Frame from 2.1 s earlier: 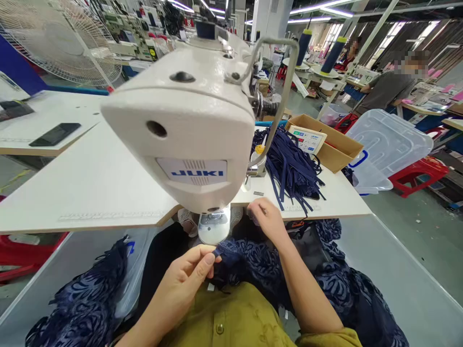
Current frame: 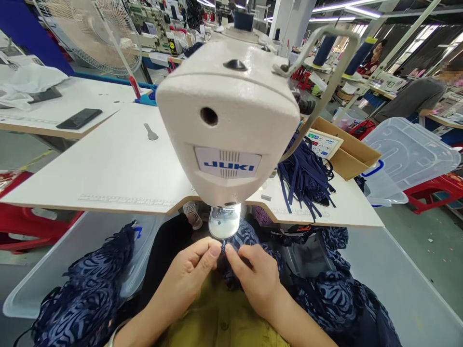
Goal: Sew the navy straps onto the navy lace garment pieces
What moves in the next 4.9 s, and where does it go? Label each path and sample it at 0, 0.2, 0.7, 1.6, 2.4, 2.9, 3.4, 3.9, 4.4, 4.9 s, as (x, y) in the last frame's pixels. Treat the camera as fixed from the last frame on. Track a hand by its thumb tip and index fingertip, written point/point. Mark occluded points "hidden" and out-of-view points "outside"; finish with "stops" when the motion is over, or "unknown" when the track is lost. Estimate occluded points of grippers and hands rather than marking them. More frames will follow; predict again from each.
navy lace garment piece with strap: (234, 254) (232, 249) (235, 260) (224, 259) (231, 264) (230, 266) (233, 272) (238, 279) stops
left hand: (220, 248)/(218, 268) (222, 249)/(223, 255) (226, 260)/(225, 266) (208, 250)/(216, 256) (227, 253)/(230, 257) (227, 255)/(235, 253) (230, 255)/(239, 267) (237, 267)/(238, 267) (238, 268)/(239, 268) (235, 261)/(241, 265)
right hand: (233, 260)/(221, 252) (232, 265)/(222, 251) (234, 261)/(230, 259) (238, 251)/(236, 256) (236, 259)/(238, 265) (236, 258)/(231, 260) (239, 249)/(236, 244) (241, 246)/(235, 243) (240, 244)/(236, 241) (239, 242)/(235, 240)

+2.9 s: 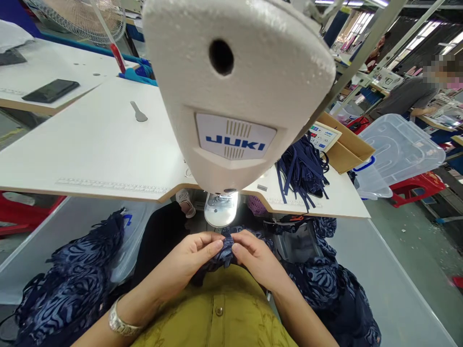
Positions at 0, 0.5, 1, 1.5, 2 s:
navy lace garment piece with strap: (225, 254) (229, 260) (233, 265) stops
left hand: (223, 243)/(230, 241) (226, 243)/(234, 254) (233, 255)/(234, 254) (233, 256)/(235, 255) (231, 249)/(236, 252)
right hand: (232, 245)/(227, 248) (235, 237)/(231, 232) (237, 234)/(231, 231) (236, 232)/(231, 230) (235, 230)/(231, 229)

